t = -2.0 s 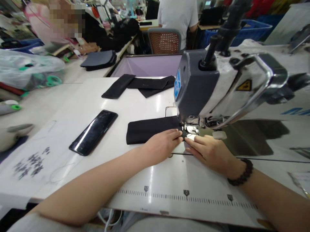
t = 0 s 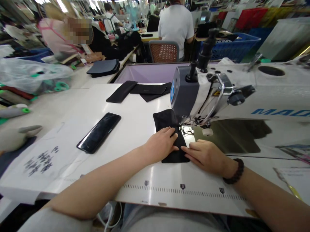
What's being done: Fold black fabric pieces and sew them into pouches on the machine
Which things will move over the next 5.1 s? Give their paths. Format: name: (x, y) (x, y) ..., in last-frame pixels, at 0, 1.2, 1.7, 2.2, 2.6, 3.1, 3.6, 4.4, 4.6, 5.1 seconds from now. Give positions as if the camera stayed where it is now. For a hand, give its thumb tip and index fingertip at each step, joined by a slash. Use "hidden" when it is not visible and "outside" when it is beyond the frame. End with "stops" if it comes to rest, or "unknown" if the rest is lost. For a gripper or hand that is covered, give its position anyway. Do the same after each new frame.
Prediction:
black fabric pouch: (170, 134) (170, 125) (170, 123) (169, 121) (169, 115) (168, 112) (156, 119) (153, 138) stops
left hand: (179, 148)/(177, 135) (177, 137)/(177, 128) (177, 142)/(176, 141) (177, 142)/(175, 143) (176, 133)/(176, 134) (176, 132)/(176, 132) (175, 137)/(173, 135) (178, 146)/(174, 143) (179, 146)/(175, 142) (176, 155)/(177, 152)
right hand: (186, 154)/(182, 149) (181, 145)/(178, 138) (183, 149)/(181, 145) (183, 148)/(181, 143) (182, 143)/(180, 135) (182, 143)/(180, 135) (182, 144)/(180, 136) (184, 146)/(180, 140) (184, 145)/(180, 139) (184, 158)/(183, 153)

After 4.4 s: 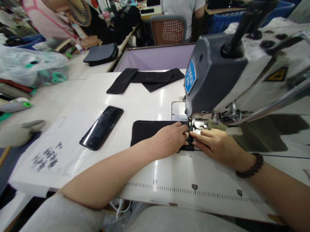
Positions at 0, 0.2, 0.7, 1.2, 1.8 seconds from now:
black fabric pouch: (160, 133) (160, 134) (161, 136) (161, 127) (160, 116)
left hand: (188, 143)/(184, 139) (189, 142)/(185, 137) (187, 153)/(188, 149) (183, 143)/(188, 137) (185, 127)/(187, 125)
right hand: (195, 143)/(190, 135) (195, 142)/(190, 134) (197, 157)/(194, 151) (195, 147)/(193, 140) (195, 142)/(192, 133)

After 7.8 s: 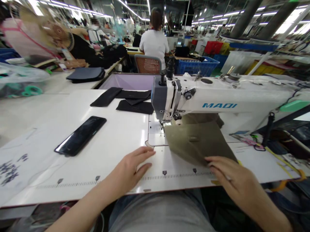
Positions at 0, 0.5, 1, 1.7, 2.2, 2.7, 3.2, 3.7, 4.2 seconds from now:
black fabric piece with olive reverse side: (198, 143) (161, 176) (143, 171) (146, 155) (147, 150) (147, 149) (145, 148) (146, 149) (148, 151)
right hand: (214, 168)/(207, 165) (175, 219)/(165, 200) (160, 208)/(144, 193) (174, 192)/(164, 160) (170, 153)/(166, 146) (167, 148)/(165, 146) stops

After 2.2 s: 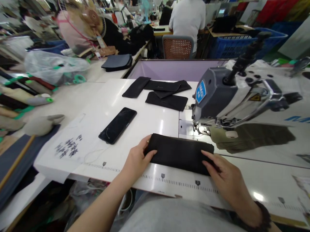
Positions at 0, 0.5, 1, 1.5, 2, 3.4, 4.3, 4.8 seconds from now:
black fabric piece with olive reverse side: (179, 153) (179, 152) (177, 150) (177, 151) (180, 154) (176, 150) (175, 144) (186, 128)
left hand: (154, 150)/(153, 137) (154, 148)/(158, 145) (154, 148)/(158, 145) (154, 148)/(158, 145) (152, 148)/(157, 144) (183, 155)/(178, 143) (175, 155)/(174, 141) (192, 141)/(192, 134)
right hand: (207, 163)/(201, 153) (203, 156)/(199, 151) (203, 155)/(198, 149) (203, 155)/(198, 148) (202, 157)/(200, 148) (183, 163)/(181, 148) (184, 170)/(186, 150) (202, 155)/(195, 150)

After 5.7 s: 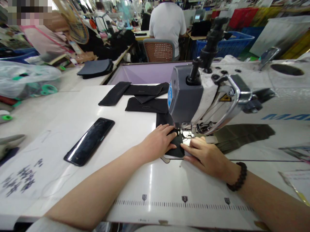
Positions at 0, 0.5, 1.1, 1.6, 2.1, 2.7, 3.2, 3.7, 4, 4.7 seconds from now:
black fabric piece with olive reverse side: (170, 131) (169, 129) (167, 126) (166, 120) (166, 119) (152, 135) (151, 137) (150, 137) (152, 150) (152, 141)
left hand: (177, 146)/(176, 135) (175, 149)/(176, 146) (177, 145)/(176, 145) (175, 137)/(175, 138) (175, 136)/(174, 137) (175, 142)/(172, 142) (174, 146)/(172, 144) (176, 146)/(173, 145) (177, 159)/(178, 155) (173, 155)/(178, 148)
right hand: (186, 156)/(181, 147) (185, 161)/(181, 152) (184, 154)/(181, 147) (184, 150)/(180, 142) (184, 151)/(180, 142) (184, 151)/(181, 141) (183, 153)/(178, 143) (183, 152)/(178, 144) (190, 160)/(183, 156) (185, 158)/(182, 150)

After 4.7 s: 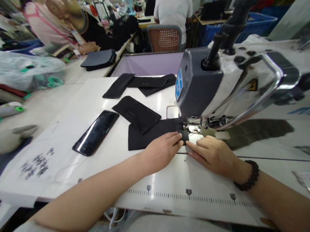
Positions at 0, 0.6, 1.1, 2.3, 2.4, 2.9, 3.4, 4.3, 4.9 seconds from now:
black fabric piece with olive reverse side: (156, 134) (156, 120) (156, 119) (173, 153) (174, 146) (173, 124) (174, 123) (172, 113) (170, 109)
left hand: (177, 150)/(183, 143) (178, 131)/(181, 127) (171, 129)/(175, 121) (174, 174)/(177, 160) (182, 174)/(182, 154) (182, 144)/(180, 131) (181, 141)/(181, 129) (180, 139)/(180, 137) (182, 133)/(179, 133)
right hand: (191, 153)/(187, 145) (189, 147)/(186, 137) (194, 144)/(191, 142) (196, 150)/(194, 150) (194, 156)/(189, 152) (190, 150)/(186, 142) (189, 149)/(185, 140) (188, 146)/(186, 136) (189, 146)/(185, 136)

